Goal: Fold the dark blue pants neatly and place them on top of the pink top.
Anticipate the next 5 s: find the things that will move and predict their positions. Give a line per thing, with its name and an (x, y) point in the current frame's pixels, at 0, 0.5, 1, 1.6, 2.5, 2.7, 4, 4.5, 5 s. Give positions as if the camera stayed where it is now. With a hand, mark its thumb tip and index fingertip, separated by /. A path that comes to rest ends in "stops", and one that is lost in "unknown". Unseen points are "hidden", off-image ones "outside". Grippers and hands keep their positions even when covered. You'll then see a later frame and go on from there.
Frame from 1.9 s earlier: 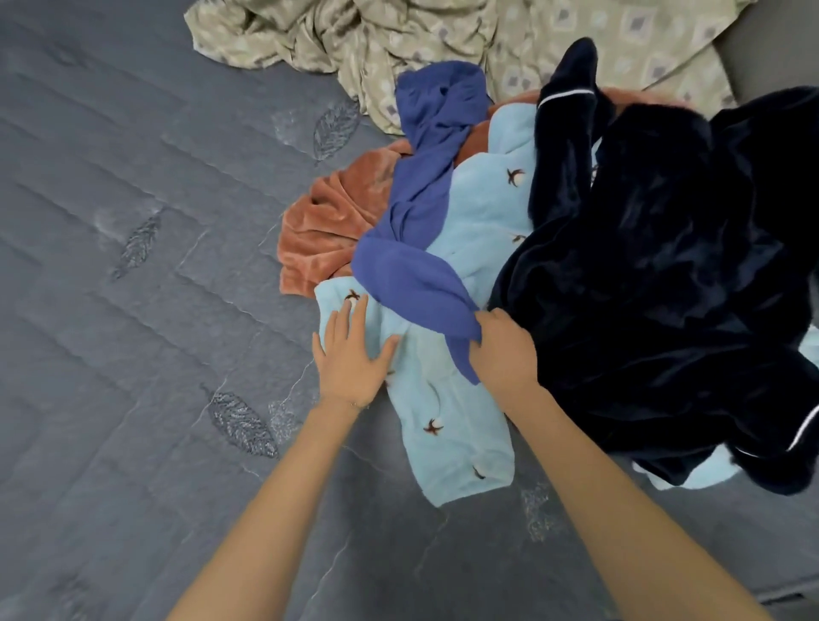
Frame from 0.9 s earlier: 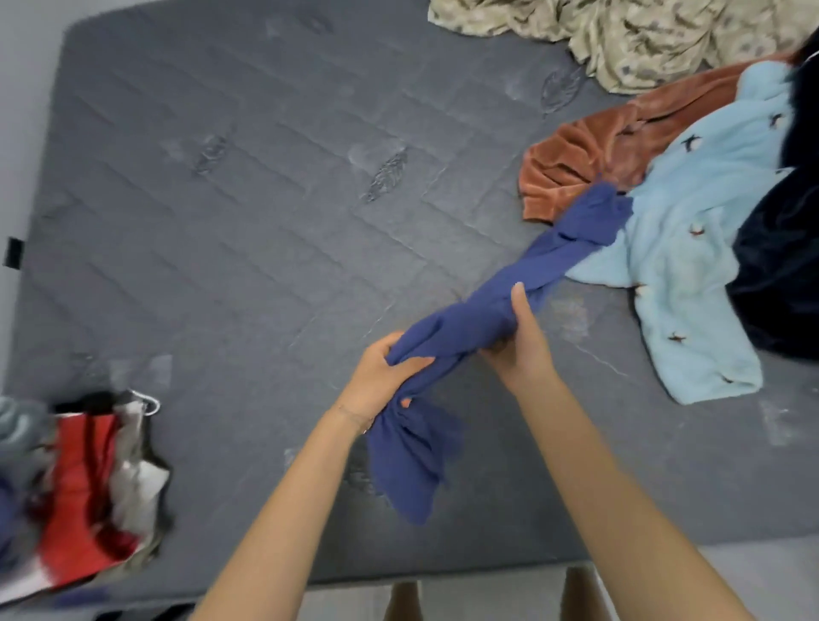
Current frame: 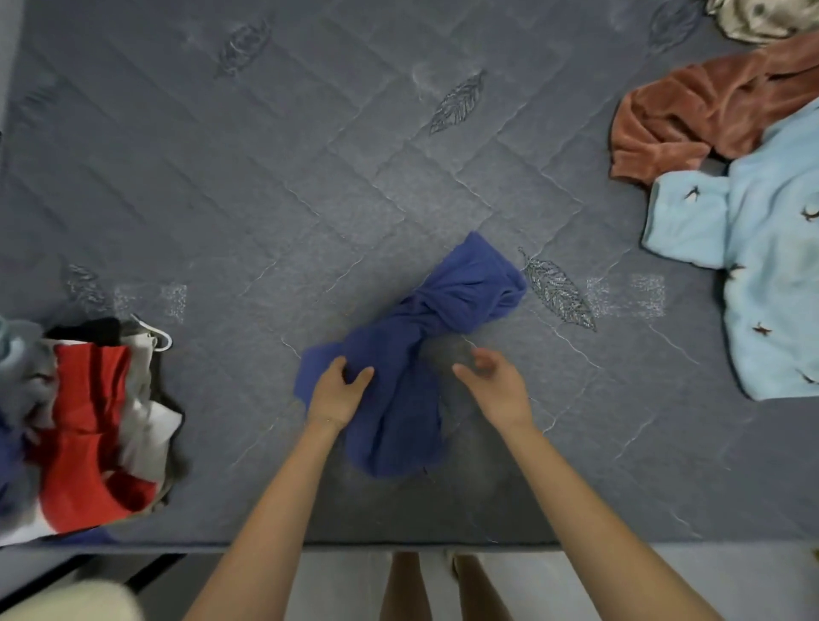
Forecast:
dark blue pants: (403, 346) (411, 348) (417, 345) (410, 381) hidden hidden hidden hidden hidden
left hand: (369, 369)/(358, 379) (435, 324)/(437, 281) (454, 333)/(462, 325) (417, 287)/(467, 253) unknown
right hand: (453, 369)/(468, 355) (473, 326)/(500, 278) (477, 320)/(509, 310) (473, 319)/(448, 292) unknown

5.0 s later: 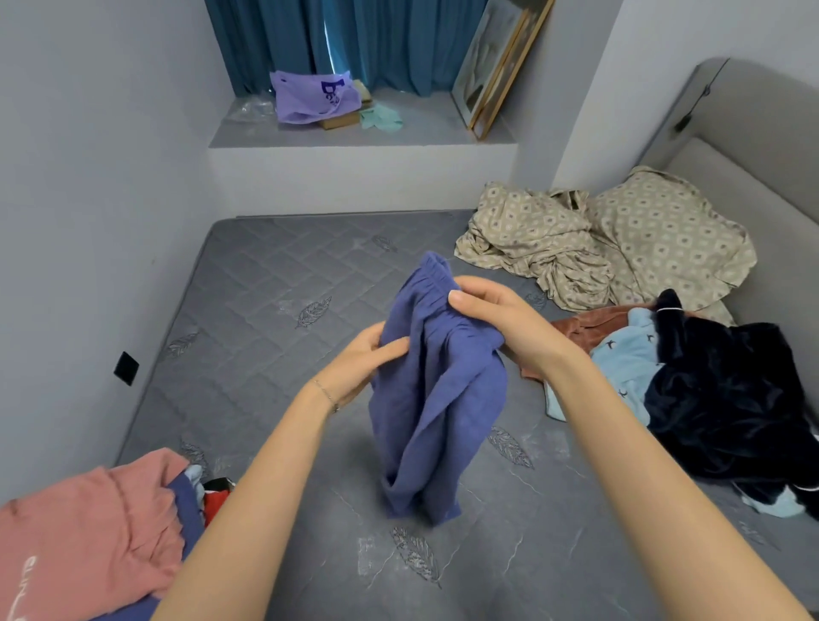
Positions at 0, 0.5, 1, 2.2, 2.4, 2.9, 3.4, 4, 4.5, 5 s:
dark blue pants: (435, 391) (381, 381) (405, 421) (495, 456) (483, 467) (467, 462) (467, 462) (443, 458) (438, 444) (456, 452)
left hand: (415, 335)/(424, 328) (358, 309)/(361, 302) (347, 431)/(338, 431) (501, 411)/(491, 400) (495, 436)/(486, 416) (446, 453)/(433, 432) (338, 464)/(318, 452) (321, 446)/(321, 452) (327, 431)/(307, 421) (444, 459)/(437, 437)
right hand: (445, 298)/(427, 297) (419, 316)/(414, 330) (417, 294)/(410, 314) (594, 433)/(597, 446) (580, 446)/(588, 436) (494, 451)/(506, 428) (420, 461)/(424, 436) (425, 437)/(428, 437) (410, 422)/(415, 407) (479, 444)/(494, 421)

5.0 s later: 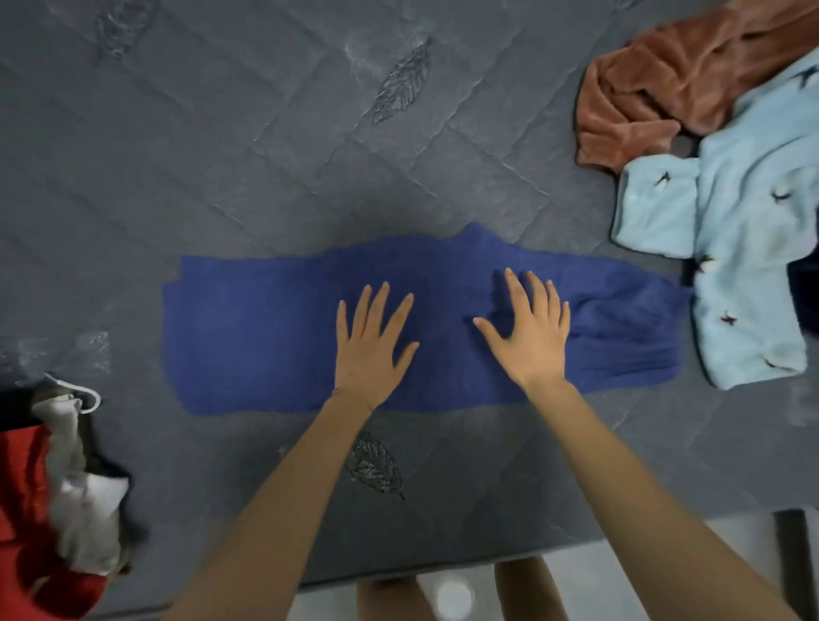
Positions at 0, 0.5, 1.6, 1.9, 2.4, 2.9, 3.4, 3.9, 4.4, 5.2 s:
dark blue pants: (435, 327) (442, 322) (393, 321) (358, 322) (311, 328) (303, 327) (303, 327) (294, 324) (207, 356) (208, 344)
left hand: (411, 340)/(401, 297) (579, 363)/(571, 319) (456, 308)/(442, 308) (381, 305)/(386, 303) (195, 318)/(190, 337) (232, 336)/(200, 306) (390, 369)/(369, 326) (391, 368)/(392, 367) (172, 415)/(175, 433) (219, 408)/(174, 410)
right hand: (477, 315)/(513, 268) (640, 328)/(696, 312) (479, 329)/(466, 309) (453, 328)/(474, 287) (356, 333)/(377, 280) (359, 342)/(379, 287) (389, 287)/(437, 235) (369, 265)/(372, 261) (176, 280)/(180, 289) (234, 310)/(244, 237)

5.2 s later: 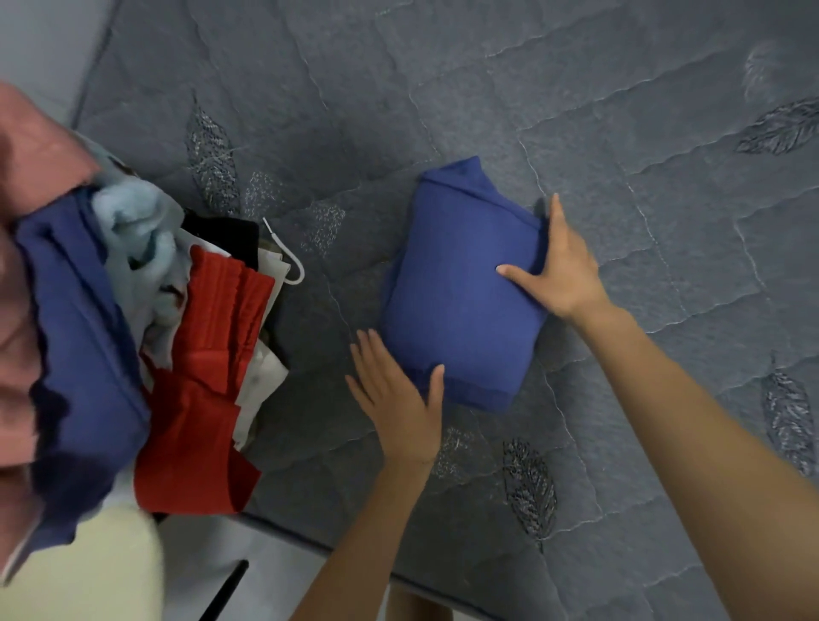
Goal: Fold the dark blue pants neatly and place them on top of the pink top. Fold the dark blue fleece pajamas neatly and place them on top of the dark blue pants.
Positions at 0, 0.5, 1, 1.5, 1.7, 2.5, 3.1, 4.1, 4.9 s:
dark blue pants: (463, 288) (499, 311) (461, 328) (466, 351) (475, 389) hidden outside outside outside
left hand: (441, 361)/(377, 332) (431, 326)/(424, 327) (413, 318)/(341, 297) (425, 352)/(408, 319) (419, 364)/(380, 312) unknown
right hand: (496, 266)/(551, 196) (547, 352)/(564, 350) (518, 324)/(583, 306) (515, 348)/(528, 332) (564, 380)/(591, 367) unknown

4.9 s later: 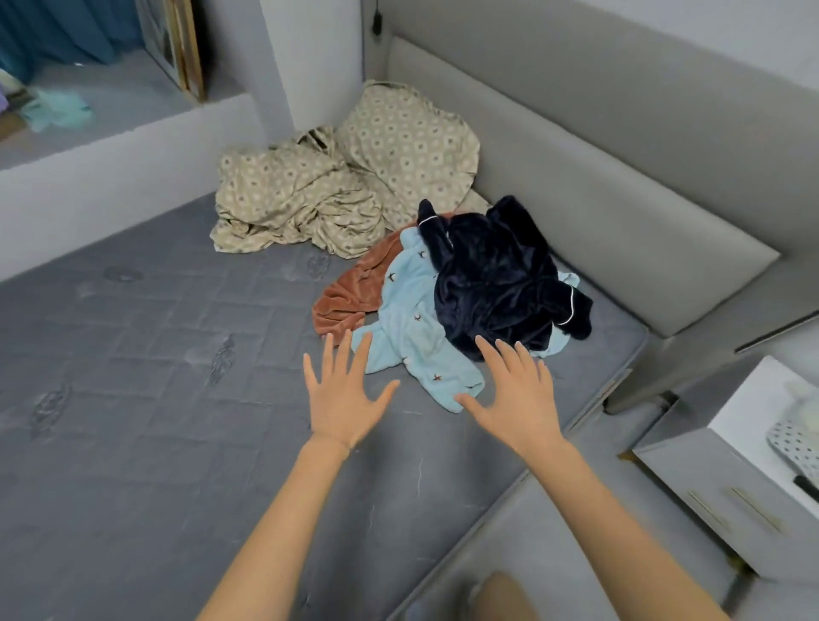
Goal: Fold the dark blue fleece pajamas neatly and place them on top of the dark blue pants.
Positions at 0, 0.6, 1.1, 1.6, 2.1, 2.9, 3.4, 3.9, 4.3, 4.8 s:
navy fleece pajamas with white piping: (499, 275) (499, 275) (498, 274) (485, 273) (354, 363) (149, 531) (92, 571) (125, 548) (97, 571) (115, 571)
left hand: (396, 380)/(366, 330) (464, 304)/(434, 286) (464, 283)/(447, 279) (440, 264)/(445, 269) (288, 308)/(292, 322) outside outside (6, 568)/outside outside outside
right hand: (458, 388)/(482, 331) (503, 308)/(519, 280) (496, 303)/(505, 282) (484, 290)/(501, 298) (361, 315)/(379, 327) (98, 431)/(119, 443) outside (99, 441)/(109, 445) (47, 538)/(78, 468) (35, 527)/(138, 448)

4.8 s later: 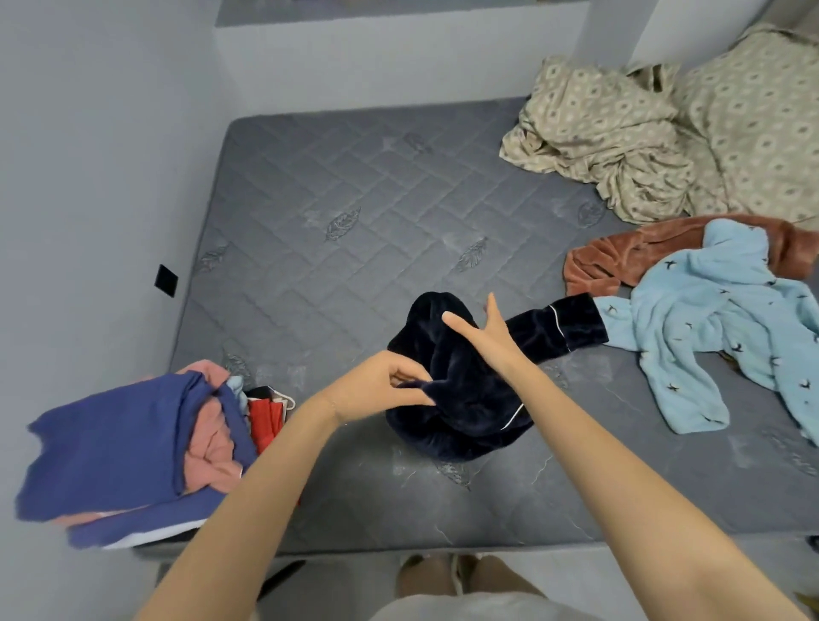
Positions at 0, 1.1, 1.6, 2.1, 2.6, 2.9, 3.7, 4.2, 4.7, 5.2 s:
navy fleece pajamas with white piping: (463, 378) (485, 337) (446, 359) (458, 380) (458, 384) (456, 388) (457, 379) (455, 366) (443, 341) (410, 317)
left hand: (437, 398)/(442, 398) (437, 308)/(447, 297) (446, 313)/(453, 307) (439, 385)/(438, 364) (417, 420)/(404, 389) (410, 436)/(393, 393) (392, 383)/(402, 374) (370, 315)/(376, 286) (358, 231)/(363, 236) (398, 171)/(411, 172)
right hand: (442, 313)/(486, 296) (500, 243)/(492, 249) (494, 327)/(485, 290) (515, 406)/(513, 401) (482, 443)/(499, 397) (467, 474)/(483, 426) (495, 401)/(493, 403) (509, 304)/(507, 327) (511, 267)/(503, 282) (450, 315)/(474, 323)

